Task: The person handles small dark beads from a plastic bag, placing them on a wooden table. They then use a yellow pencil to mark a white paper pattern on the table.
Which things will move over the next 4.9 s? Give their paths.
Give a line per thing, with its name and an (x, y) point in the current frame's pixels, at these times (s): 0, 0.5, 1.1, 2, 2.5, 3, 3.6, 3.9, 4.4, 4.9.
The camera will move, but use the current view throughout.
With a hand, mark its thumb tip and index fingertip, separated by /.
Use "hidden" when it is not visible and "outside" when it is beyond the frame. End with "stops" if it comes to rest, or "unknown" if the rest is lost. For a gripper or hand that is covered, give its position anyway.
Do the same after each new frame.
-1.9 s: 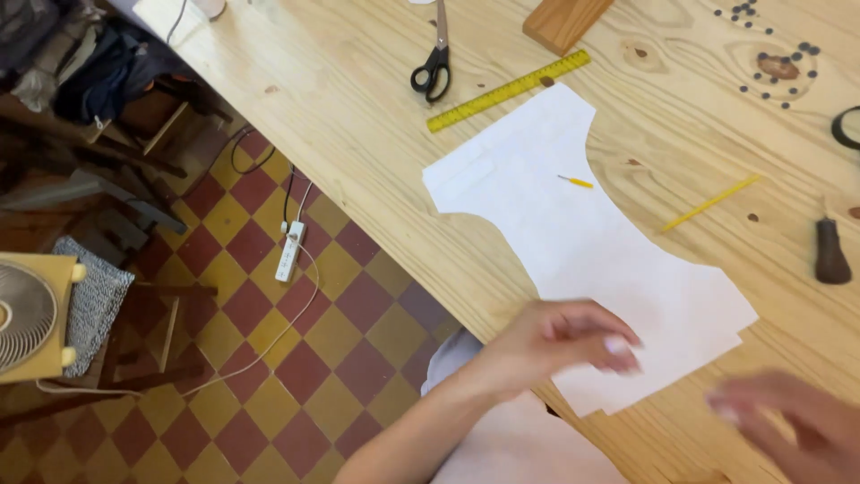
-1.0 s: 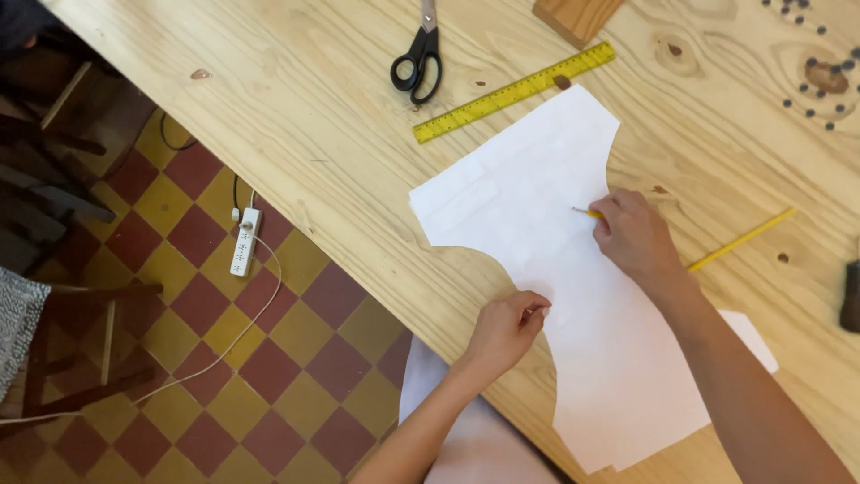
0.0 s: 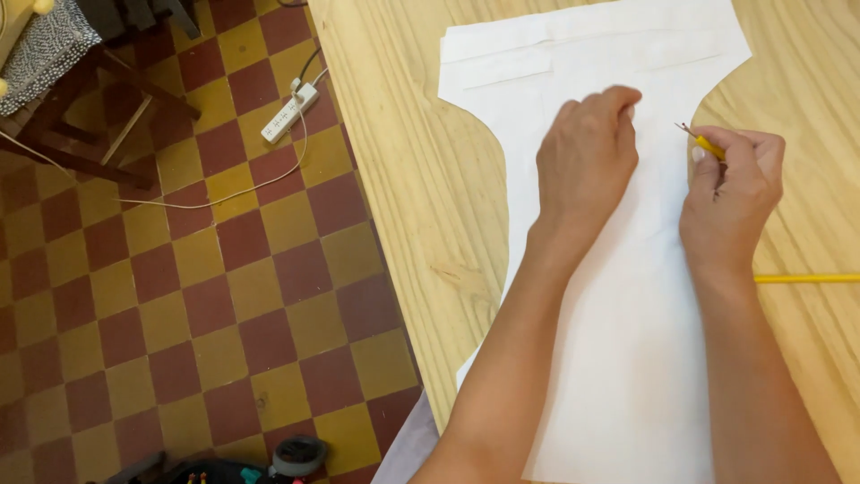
yellow-handled seam ripper: (705, 145) (738, 130) (813, 104) (675, 27) outside outside outside outside outside (663, 6)
narrow white fabric strip: hidden (647, 204) (647, 204) (647, 204) (641, 178) (647, 146) stops
left hand: (623, 116)/(634, 102) (615, 99)/(625, 87) (624, 112)/(635, 96) (642, 88)/(626, 83) (626, 112)/(634, 102) (634, 77)/(636, 63) (650, 78)/(644, 71) (645, 77)/(642, 71) (626, 76)/(654, 63) (637, 80)/(650, 66)
right hand: (715, 158)/(697, 129) (732, 146)/(736, 126) (783, 153)/(785, 145) (680, 154)/(668, 156) (680, 162)/(668, 161) (677, 164)/(666, 162) (680, 164)/(670, 161) (678, 161)/(670, 159) stops

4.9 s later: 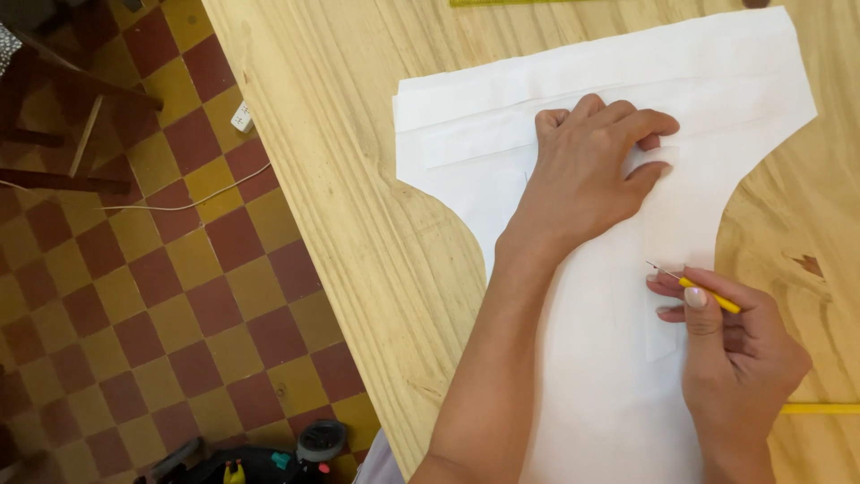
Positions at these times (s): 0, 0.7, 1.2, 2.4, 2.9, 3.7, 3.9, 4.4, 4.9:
yellow-handled seam ripper: (695, 286) (817, 198) (702, 201) (839, 195) outside outside outside (707, 347) (662, 360)
narrow white fabric strip: (661, 247) (659, 243) (662, 194) (667, 227) (677, 264) (690, 319) (688, 323) (668, 316) (646, 310)
left hand: (651, 161)/(670, 140) (633, 149)/(671, 138) (638, 143)/(669, 137) (664, 161)/(696, 147) (664, 256)/(676, 288) (690, 306)/(692, 299) (685, 325)/(697, 310) (669, 307)/(673, 310) (641, 281)/(643, 308)
right hand: (699, 285)/(691, 275) (787, 171)/(793, 170) (690, 192)/(703, 188) (844, 234)/(833, 234) unknown

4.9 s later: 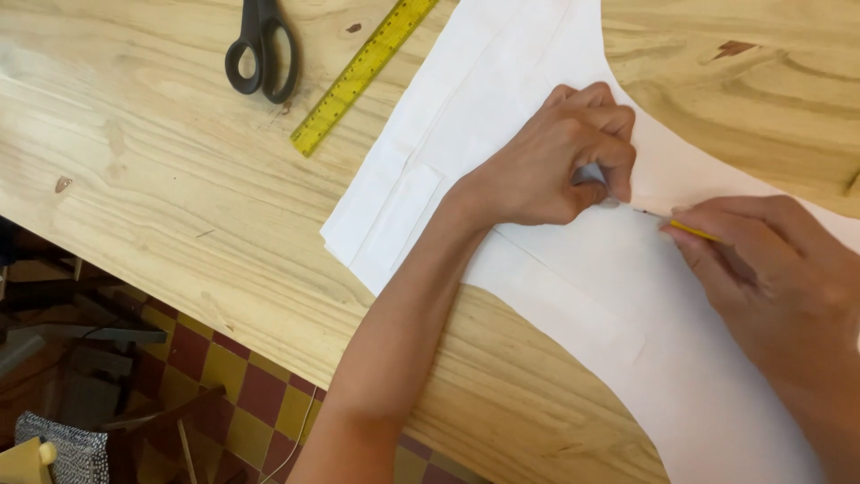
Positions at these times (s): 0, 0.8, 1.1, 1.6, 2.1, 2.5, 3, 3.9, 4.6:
yellow-handled seam ripper: (683, 227) (682, 221) (697, 225) (724, 210) (671, 156) (666, 169) (688, 180) (630, 166) (663, 170)
narrow white fabric strip: (626, 204) (607, 175) (612, 176) (621, 159) (616, 153) (615, 157) (620, 158) (613, 161) (643, 147)
left hand: (597, 188)/(614, 206) (571, 167)/(555, 153) (582, 149)/(570, 121) (611, 158)/(600, 152) (607, 157)/(604, 153) (604, 152)/(601, 156) (601, 151)/(603, 155) (607, 158)/(606, 161) (633, 148)/(645, 123)
right hand: (678, 219)/(680, 218) (688, 228)/(690, 212) (695, 232)/(693, 220) (709, 215)/(718, 197) (664, 153)/(675, 145) (650, 174)/(673, 161) (657, 175)/(676, 171) (649, 169)/(640, 156) (678, 164)/(677, 163)

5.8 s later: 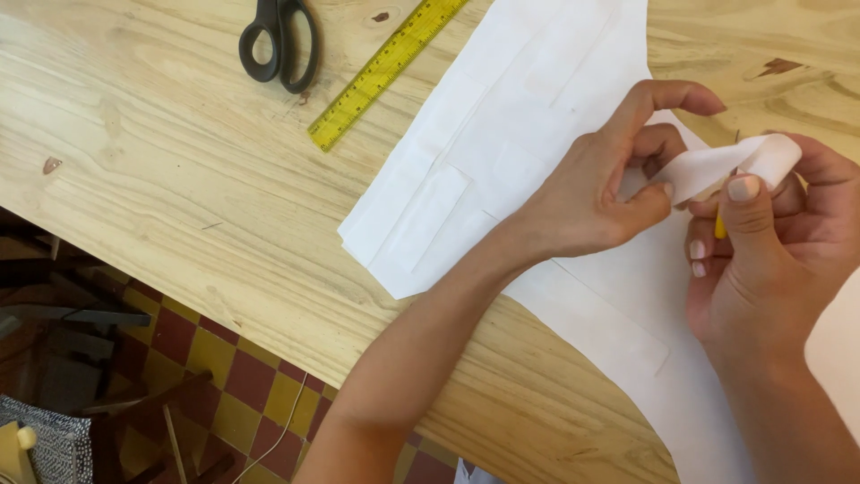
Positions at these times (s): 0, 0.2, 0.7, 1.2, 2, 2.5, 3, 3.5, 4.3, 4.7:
yellow-handled seam ripper: (722, 218) (723, 222) (709, 167) (715, 229) (708, 221) (760, 168) (809, 119) (813, 107) (827, 139) (827, 139)
narrow white fabric strip: (715, 161) (700, 163) (694, 159) (700, 165) (681, 154) (633, 151) (632, 171) (626, 169) (638, 178) (637, 166)
left hand: (668, 187)/(713, 108) (681, 201)/(709, 107) (701, 172)/(679, 156) (682, 169)/(697, 166) (684, 158)/(684, 169) (651, 154)/(637, 165) (638, 183)/(641, 178) (632, 184)/(636, 183) (646, 190)/(646, 201) (602, 141)/(621, 133)
right hand: (743, 171)/(775, 152) (739, 173)/(750, 186) (712, 175)/(734, 205) (722, 174)/(736, 204) (707, 178)/(724, 189) (803, 163)/(853, 127) (811, 128)/(821, 111) (809, 126)/(820, 99) (698, 193)/(680, 140) (691, 202)/(699, 195)

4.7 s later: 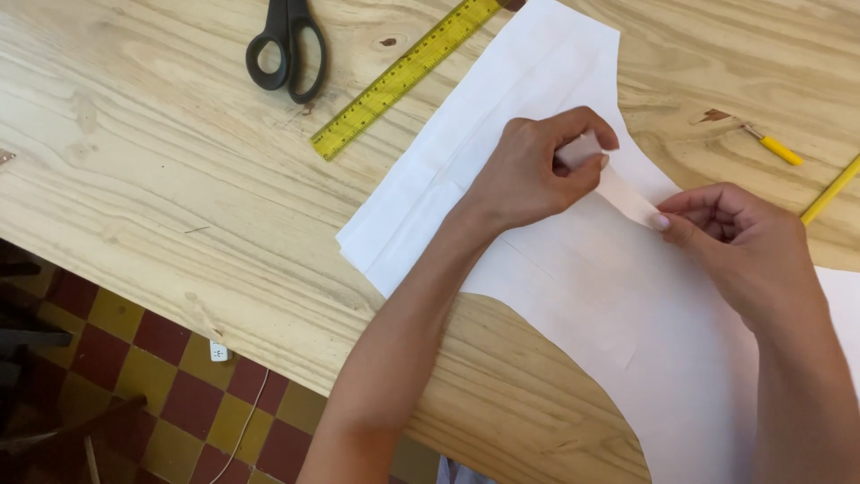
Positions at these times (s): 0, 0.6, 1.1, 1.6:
right hand: (656, 218)/(662, 213) outside outside outside

